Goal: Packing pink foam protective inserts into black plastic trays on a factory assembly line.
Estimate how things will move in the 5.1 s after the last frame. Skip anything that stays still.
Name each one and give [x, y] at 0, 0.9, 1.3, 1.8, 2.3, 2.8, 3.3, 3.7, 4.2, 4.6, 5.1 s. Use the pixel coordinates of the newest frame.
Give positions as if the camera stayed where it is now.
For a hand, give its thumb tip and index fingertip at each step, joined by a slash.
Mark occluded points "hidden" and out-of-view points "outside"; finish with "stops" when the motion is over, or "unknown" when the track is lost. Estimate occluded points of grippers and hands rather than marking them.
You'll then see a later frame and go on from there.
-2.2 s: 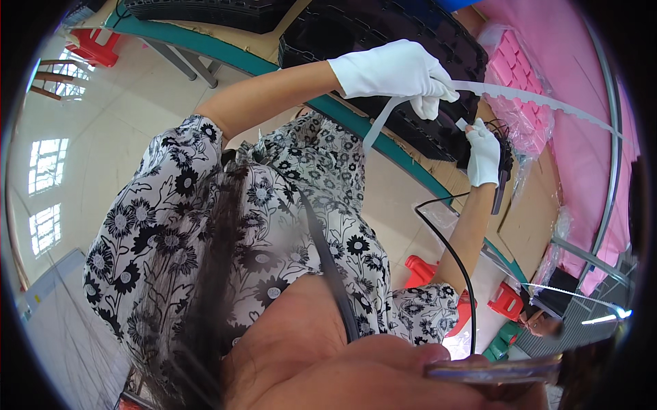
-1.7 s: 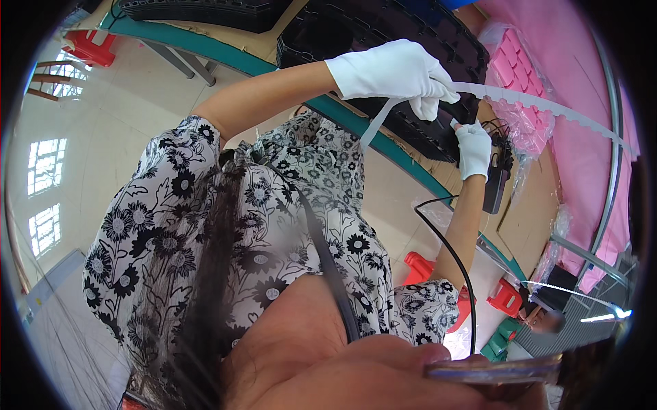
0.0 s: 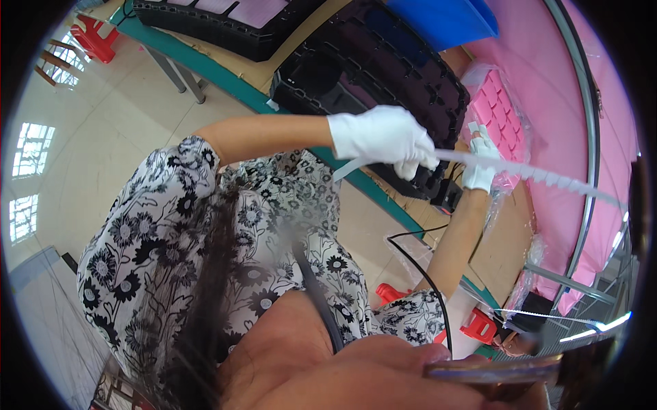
long white tape backing strip: [474, 160] [476, 193] [456, 168] [467, 154] [472, 158] [462, 181] [475, 152] [480, 156] [473, 149] [488, 146] [487, 148]
small white tape piece: [473, 127] [448, 105] [452, 98] stops
small white tape piece: hidden hidden hidden hidden hidden [439, 68] [418, 50] [398, 35] [368, 16] stops
left hand: [420, 154]/[421, 157] [417, 192]/[417, 196] [427, 179]/[423, 182] [434, 152]/[425, 158] [433, 149]/[431, 152] [432, 170]/[435, 174] [429, 161]/[438, 164] [440, 167]/[447, 168] [438, 156]/[440, 160] [439, 138]/[434, 142] [429, 125]/[429, 130]
right hand: [466, 126]/[467, 119] [444, 99]/[447, 106] [470, 118]/[477, 115] [470, 161]/[469, 145] [474, 160]/[472, 144] [450, 82]/[447, 73] unknown

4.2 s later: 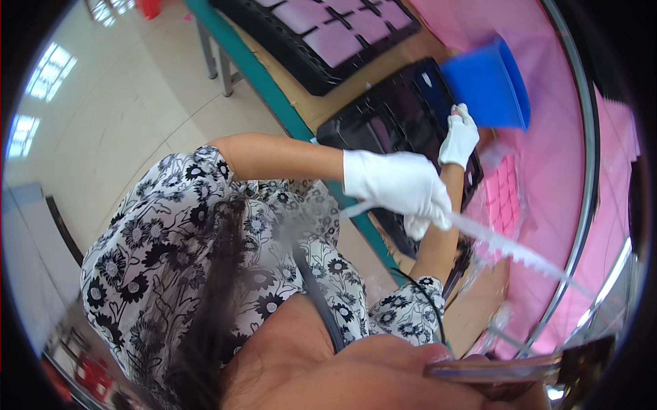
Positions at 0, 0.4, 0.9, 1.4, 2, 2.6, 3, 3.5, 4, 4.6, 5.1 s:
long white tape backing strip: [477, 231] [488, 226] [486, 227] [466, 247] [424, 271] stops
small white tape piece: hidden hidden hidden [464, 198] [374, 117] [371, 116] [369, 115] stops
left hand: [441, 221]/[441, 224] [445, 204]/[439, 205] [439, 190]/[437, 193] [441, 231]/[433, 232] [357, 102]/[368, 97] [383, 100]/[399, 86] [385, 116]/[403, 88] [407, 77]/[409, 64] [377, 71]/[389, 80] [367, 75]/[379, 82] [366, 78]/[379, 84]

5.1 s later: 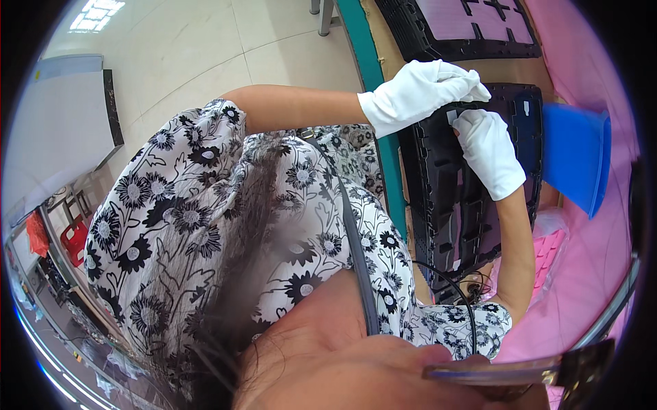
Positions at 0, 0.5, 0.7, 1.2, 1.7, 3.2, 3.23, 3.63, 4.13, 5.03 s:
small white tape piece: [527, 108] [527, 108] [527, 108] [527, 108] [527, 108] [527, 108] [527, 108] [527, 108] [506, 101] [514, 106]
left hand: [471, 78]/[483, 93] [470, 80]/[481, 94] [468, 78]/[480, 92] [465, 79]/[476, 90] [466, 80]/[478, 91] [472, 85]/[486, 95] [468, 92]/[483, 102] [450, 118]/[470, 128] [443, 135]/[462, 152] unknown
right hand: [461, 129]/[462, 127] [458, 121]/[460, 122] [458, 119]/[459, 118] [458, 123]/[455, 118] [462, 122]/[457, 119] [471, 117]/[474, 115] [457, 120]/[460, 117] [532, 131]/[533, 122] [523, 120]/[522, 111] [534, 118]/[532, 115]

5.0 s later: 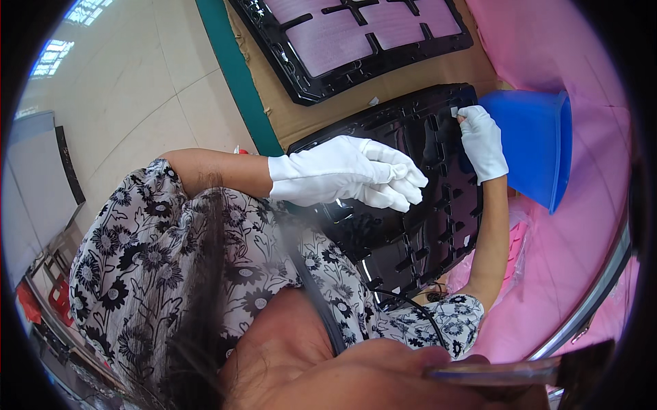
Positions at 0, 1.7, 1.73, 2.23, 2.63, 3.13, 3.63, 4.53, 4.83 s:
small white tape piece: [466, 241] [466, 241] [466, 241] [466, 241] [466, 241] [466, 241] [466, 241] [461, 201] [458, 196]
small white tape piece: [454, 112] [456, 118] [456, 117] [457, 118] [457, 118] [475, 118] hidden hidden hidden
right hand: [463, 117]/[462, 114] [461, 123]/[462, 118] [461, 123]/[462, 118] [465, 122]/[464, 118] [464, 120]/[463, 119] [478, 124]/[473, 122] [414, 194]/[415, 189] [464, 209]/[464, 207] [459, 199]/[462, 202]

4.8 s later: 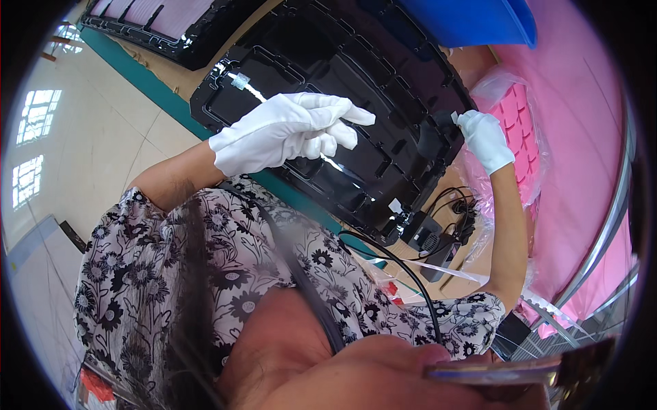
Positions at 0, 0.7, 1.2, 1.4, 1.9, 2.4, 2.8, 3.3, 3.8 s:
small white tape piece: [395, 206] [395, 206] [395, 206] [395, 206] [395, 206] [395, 206] [395, 206] [407, 176] [407, 176]
left hand: [346, 103]/[365, 120] [342, 109]/[360, 129] [343, 113]/[362, 130] [343, 116]/[362, 132] [345, 112]/[364, 130] [384, 96]/[391, 123] [407, 120]/[409, 136] [396, 111]/[401, 128] [388, 111]/[396, 127]
right hand: [461, 121]/[465, 124] [461, 124]/[466, 127] [463, 126]/[459, 123] [464, 125]/[459, 121] [462, 124]/[458, 120] [451, 115]/[447, 112] [415, 140]/[412, 126] [421, 179]/[424, 178] [415, 176]/[425, 179]

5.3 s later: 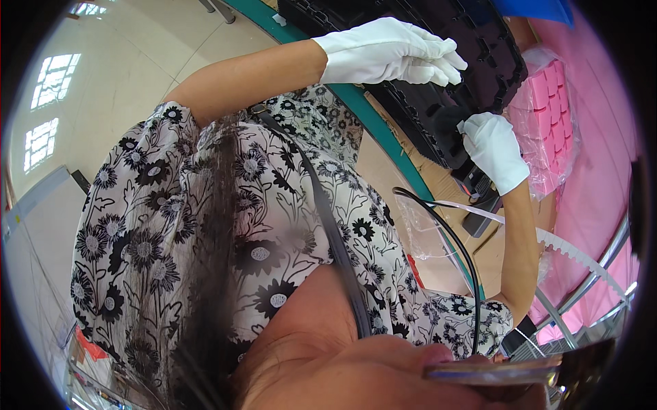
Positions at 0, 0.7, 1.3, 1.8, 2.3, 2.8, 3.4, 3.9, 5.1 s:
small white tape piece: [461, 127] [462, 127] [464, 136] [471, 147] [468, 146] [465, 149] hidden hidden hidden
left hand: [450, 48]/[452, 67] [459, 51]/[462, 72] [469, 66]/[471, 86] [482, 81]/[481, 106] [484, 85]/[483, 111] [483, 83]/[481, 107] [518, 53]/[515, 66] unknown
right hand: [467, 131]/[469, 130] [478, 138]/[483, 127] [468, 139]/[468, 139] [474, 152]/[473, 151] [469, 152]/[471, 148] [466, 155]/[465, 153] [488, 74]/[499, 68] [470, 125]/[478, 114] [549, 74]/[551, 84]

